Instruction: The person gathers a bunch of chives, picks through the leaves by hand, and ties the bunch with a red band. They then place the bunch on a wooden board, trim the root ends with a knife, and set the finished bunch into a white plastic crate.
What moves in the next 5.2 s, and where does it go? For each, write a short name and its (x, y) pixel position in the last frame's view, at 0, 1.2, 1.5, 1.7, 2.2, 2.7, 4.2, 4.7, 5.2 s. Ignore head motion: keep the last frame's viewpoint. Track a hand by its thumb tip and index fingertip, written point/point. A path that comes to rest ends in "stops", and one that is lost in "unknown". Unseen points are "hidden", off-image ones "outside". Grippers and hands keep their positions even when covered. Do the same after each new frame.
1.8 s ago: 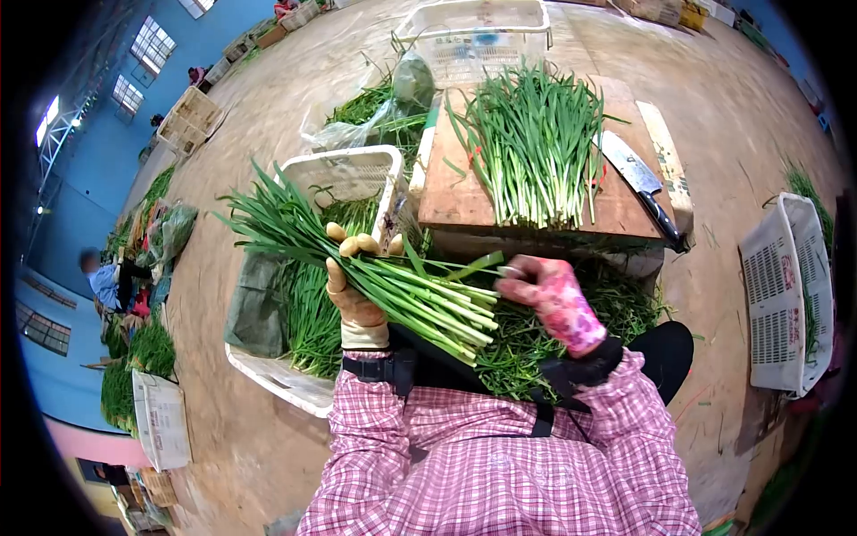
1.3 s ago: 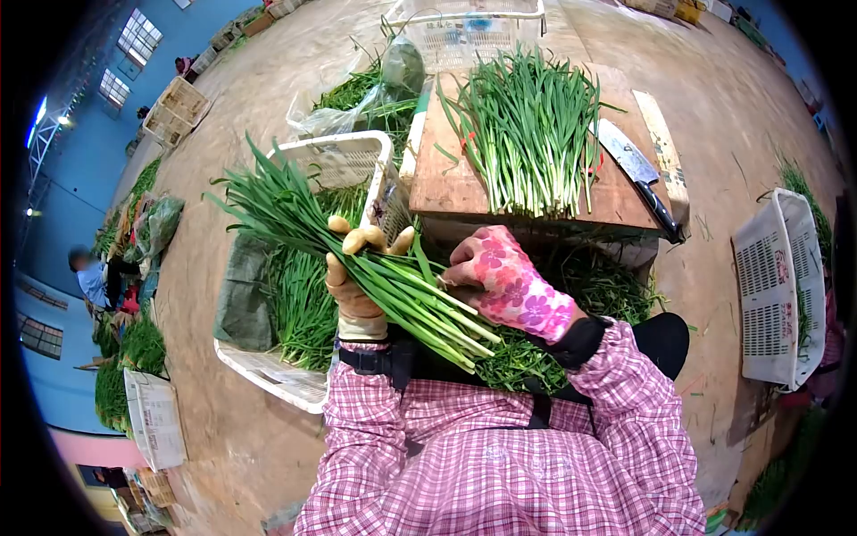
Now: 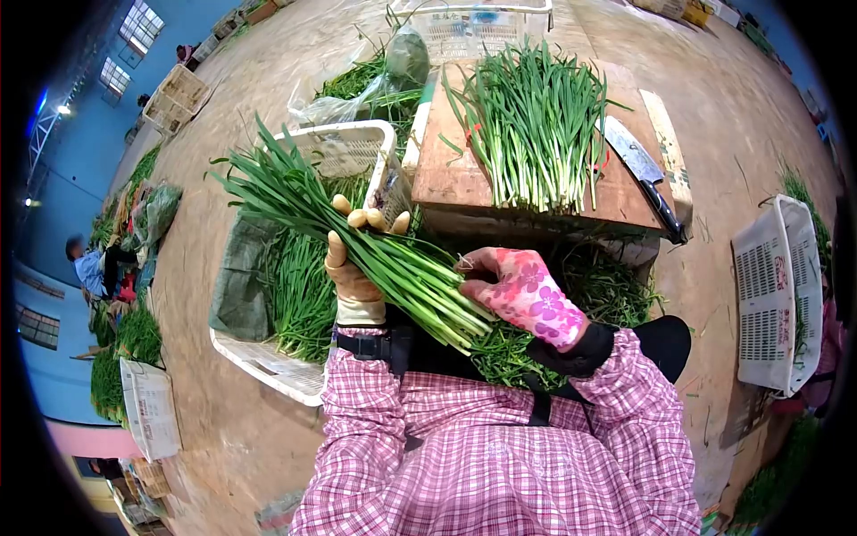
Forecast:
small bunch of green chives: (359, 247) (359, 232) (370, 229) (357, 226) (370, 220) (359, 226) (382, 226) (380, 227) (364, 233)
left hand: (329, 238)/(339, 202) (332, 213)/(336, 189) (347, 204)/(355, 190) (343, 202)/(354, 192) (361, 196)/(374, 191) (330, 206)/(347, 193) (370, 204)/(386, 199) (365, 205)/(386, 200) (348, 215)/(370, 202)
right hand: (465, 287)/(464, 269) (517, 277)/(505, 264) (496, 274)/(486, 267) (557, 288)/(557, 285) (498, 267)/(500, 264) (476, 243)/(485, 227) (494, 263)/(489, 248) (499, 260)/(498, 252) (547, 281)/(536, 279)

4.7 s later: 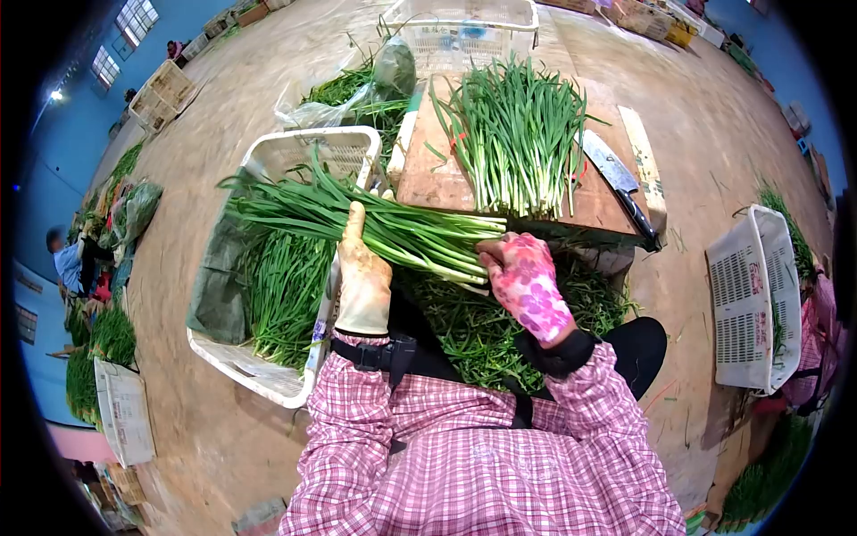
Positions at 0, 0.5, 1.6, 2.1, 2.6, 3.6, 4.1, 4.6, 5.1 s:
small bunch of green chives: (368, 225) (353, 230) (361, 230) (356, 232) (356, 227) (363, 200) (435, 172) (440, 194) (452, 201)
left hand: (356, 203)/(375, 199) (338, 211)/(360, 201) (343, 212)/(367, 200) (336, 221)/(341, 196) (343, 209)/(364, 196) (381, 194)/(389, 192) (388, 153)/(380, 163) (446, 235)/(471, 238) (440, 232)/(483, 225)
right hand: (484, 257)/(482, 251) (530, 275)/(519, 275) (484, 267)/(468, 249) (487, 261)/(476, 253) (466, 268)/(470, 257) (439, 294)/(466, 222) (464, 267)/(461, 265) (477, 253)/(463, 271) (502, 241)/(474, 282)

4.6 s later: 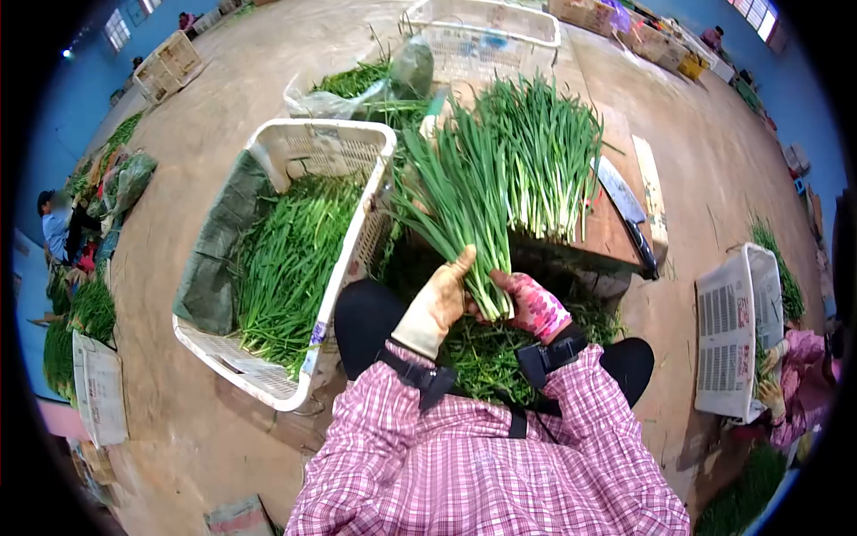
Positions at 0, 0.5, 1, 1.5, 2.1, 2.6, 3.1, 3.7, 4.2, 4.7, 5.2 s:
left hand: (468, 251)/(490, 255) (459, 246)/(501, 243) (472, 250)/(505, 245) (482, 254)/(503, 247) (484, 250)/(499, 246) (491, 245)/(498, 242) (486, 245)/(500, 239) (478, 248)/(497, 242) (474, 249)/(498, 242) (480, 251)/(499, 246) (490, 259)/(498, 251)
right hand: (496, 272)/(478, 288) (525, 263)/(488, 300) (528, 289)/(526, 266) (525, 299)/(529, 294) (523, 297)/(527, 292) (528, 288)/(529, 278) (536, 338)/(532, 334) (514, 288)/(516, 288) (543, 321)/(541, 328) (510, 275)/(514, 271) (505, 282)/(516, 273)

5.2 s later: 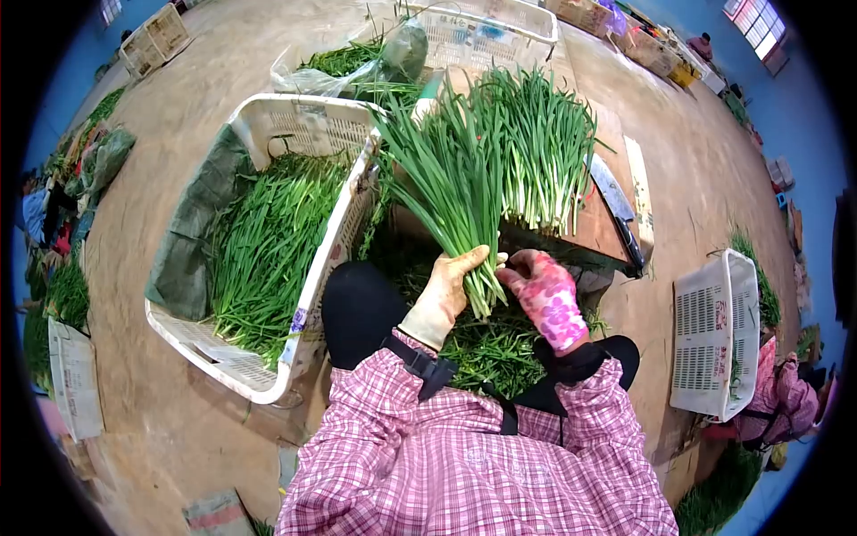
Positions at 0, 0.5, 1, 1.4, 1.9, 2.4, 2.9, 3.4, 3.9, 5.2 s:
small bunch of green chives: (453, 201) (453, 192) (457, 177) (458, 184) (457, 193) (458, 192) (451, 189) (460, 199) (455, 199) (466, 193)
left hand: (485, 249)/(492, 240) (482, 252)/(475, 237) (462, 246)/(472, 241) (467, 250)/(474, 246) (489, 258)/(482, 243) (488, 258)/(479, 241) (489, 259)/(480, 245) (488, 259)/(480, 244) (489, 256)/(481, 242) (438, 258)/(454, 251)
right hand: (501, 272)/(511, 263) (459, 231)/(453, 221) (454, 232)/(454, 224) (450, 256)/(446, 245) (436, 187)/(453, 183) (463, 159)/(467, 154) (437, 147)/(450, 140) (453, 192)/(451, 179) (463, 204)/(463, 196) (427, 282)/(403, 260)

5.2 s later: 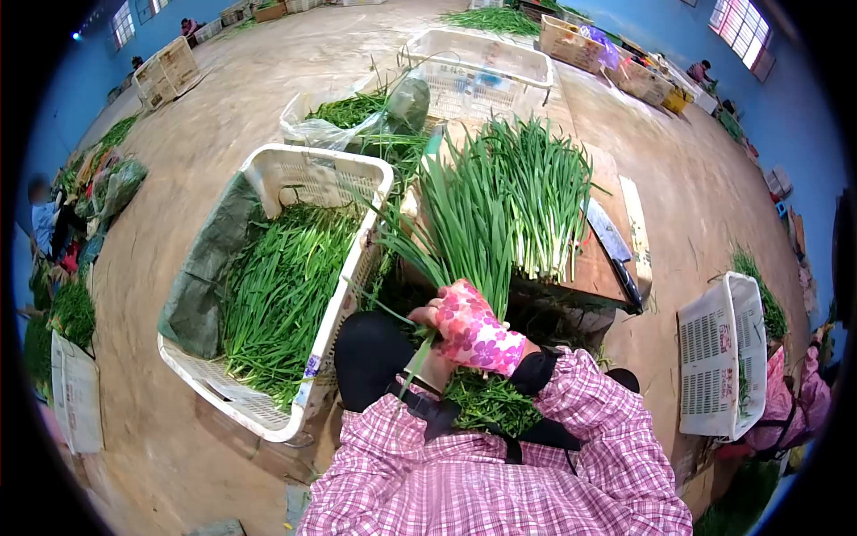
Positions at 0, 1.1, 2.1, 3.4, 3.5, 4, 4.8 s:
small bunch of green chives: (469, 248) (460, 252) (453, 231) (537, 190) (537, 195) (537, 195) hidden
red tying band: (580, 245) (580, 245) (580, 245) (580, 245) (580, 245) (580, 245) (475, 198)
left hand: (443, 310)/(458, 302) (467, 296)/(491, 288) (484, 253)/(497, 244) (558, 220)/(548, 173) (555, 222)/(547, 177) (548, 200)/(539, 162) (483, 198)/(475, 196)
right hand: (434, 333)/(411, 313) (477, 350)/(496, 315) (556, 286)/(522, 274) (546, 265)/(538, 272) (552, 278)/(544, 295) (532, 294)/(526, 295) (485, 249)/(491, 229)

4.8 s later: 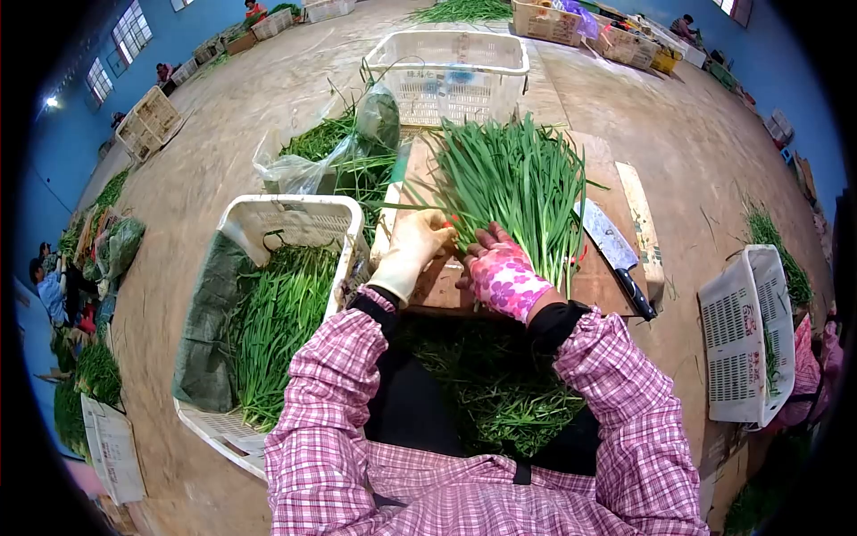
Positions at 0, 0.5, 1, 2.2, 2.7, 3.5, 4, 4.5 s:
red tying band: (453, 221) (436, 213) (499, 227) (559, 238) (570, 223) (565, 240) (561, 230) (556, 245)
left hand: (452, 230)/(445, 228) (448, 216)/(452, 223) (507, 234)/(510, 232) (576, 237)/(575, 233) (575, 225)/(571, 222) (585, 234)/(580, 225) stops
right hand: (464, 286)/(469, 261) (578, 251)/(590, 240) (573, 220)/(570, 221) (586, 239)/(584, 238) (586, 228)/(586, 232) (579, 257)/(581, 246) (577, 262)/(577, 246) (574, 252)/(576, 251)

